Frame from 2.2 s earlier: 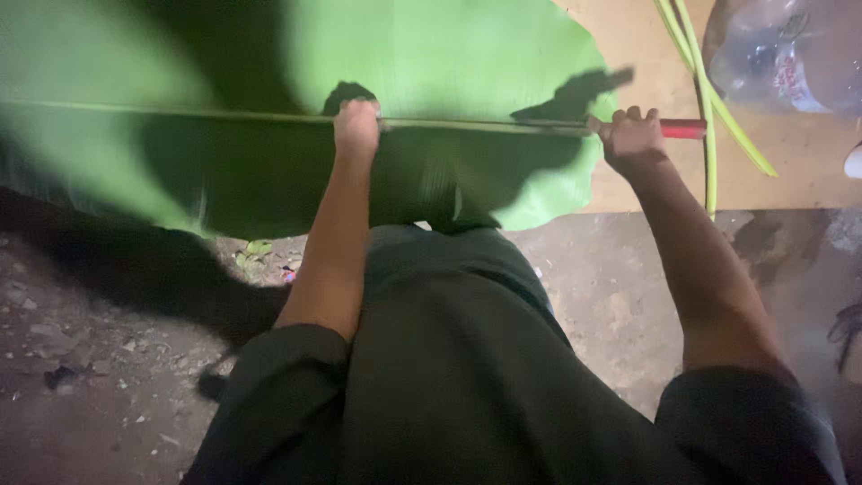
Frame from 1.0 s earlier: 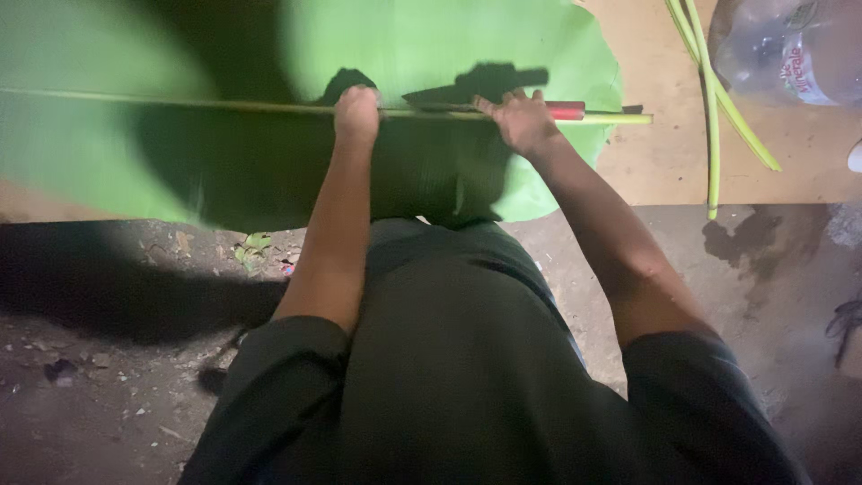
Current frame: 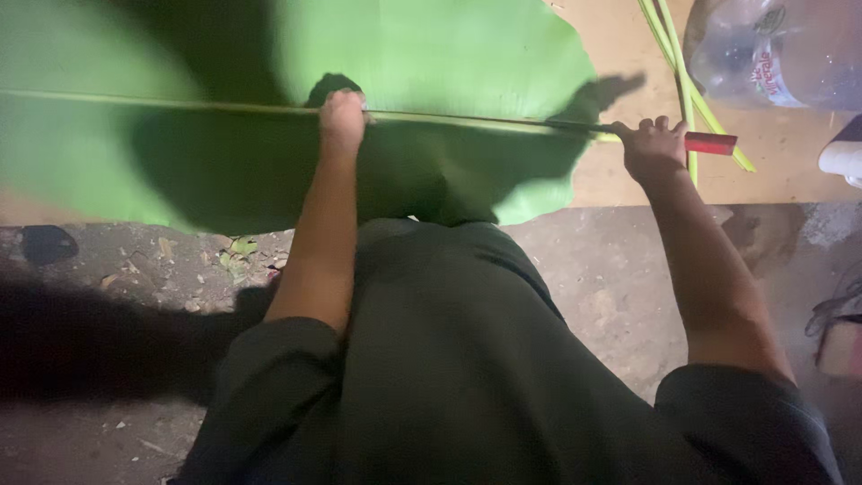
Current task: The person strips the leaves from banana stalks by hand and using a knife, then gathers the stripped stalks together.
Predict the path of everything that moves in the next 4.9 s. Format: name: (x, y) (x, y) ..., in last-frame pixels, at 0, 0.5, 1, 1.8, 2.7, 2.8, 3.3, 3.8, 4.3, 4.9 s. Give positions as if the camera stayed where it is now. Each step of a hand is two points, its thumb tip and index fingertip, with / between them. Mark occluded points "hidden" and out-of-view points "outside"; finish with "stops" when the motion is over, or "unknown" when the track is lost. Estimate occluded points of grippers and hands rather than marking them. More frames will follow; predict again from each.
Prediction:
red-handled knife: (641, 135) (553, 117) (478, 113) (478, 114) (477, 116) (478, 116) (476, 117) (466, 115) (485, 109) (530, 120)
large green banana leaf: (310, 109) (306, 111) (303, 112) (303, 112) (291, 107) (292, 108) (286, 106) (287, 104) (282, 106) (278, 104)
left hand: (367, 119)/(359, 110) (359, 120)/(357, 118) (354, 128)/(364, 114) (357, 125)/(359, 123) (360, 122)/(362, 115) (361, 121)/(363, 114) (364, 118)/(360, 114) (357, 112)/(357, 100) (347, 110)/(341, 103) (349, 114)/(343, 108)
right hand: (635, 140)/(617, 129) (556, 129)/(535, 105) (489, 128)/(450, 101) (482, 126)/(452, 102) (479, 123)/(452, 102) (483, 128)/(454, 103) (480, 125)/(452, 100) (473, 127)/(447, 105) (489, 118)/(459, 94) (532, 130)/(509, 103)

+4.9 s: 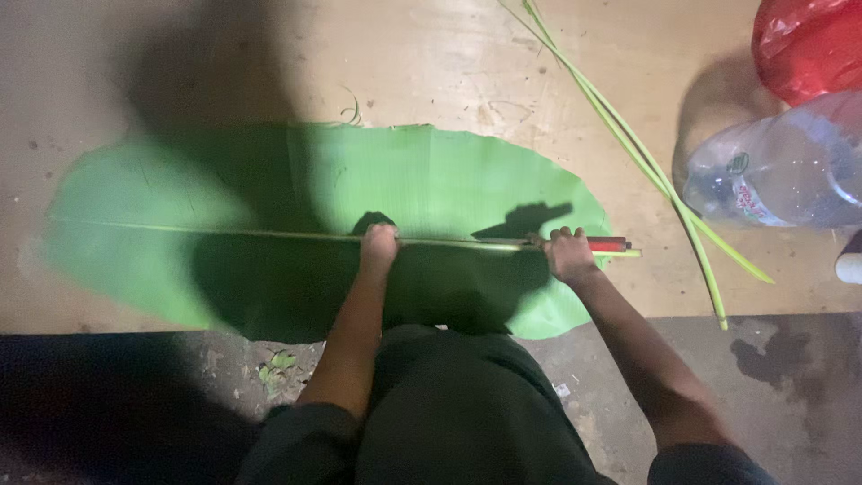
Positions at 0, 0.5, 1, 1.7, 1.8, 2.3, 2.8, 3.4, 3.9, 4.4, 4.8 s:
red-handled knife: (552, 244) (502, 241) (481, 241) (518, 237) (537, 240) (588, 245) (514, 237) (479, 238) (566, 244) (643, 258) (604, 242)
right hand: (555, 252)/(533, 231) (512, 252)/(486, 232) (487, 249)/(464, 228) (521, 247)/(500, 227) (537, 253)/(517, 230) (583, 253)/(567, 237) (522, 246)/(500, 226) (483, 247)/(454, 226) (563, 251)/(537, 234) (638, 266)/(613, 252) (598, 248)/(579, 236)

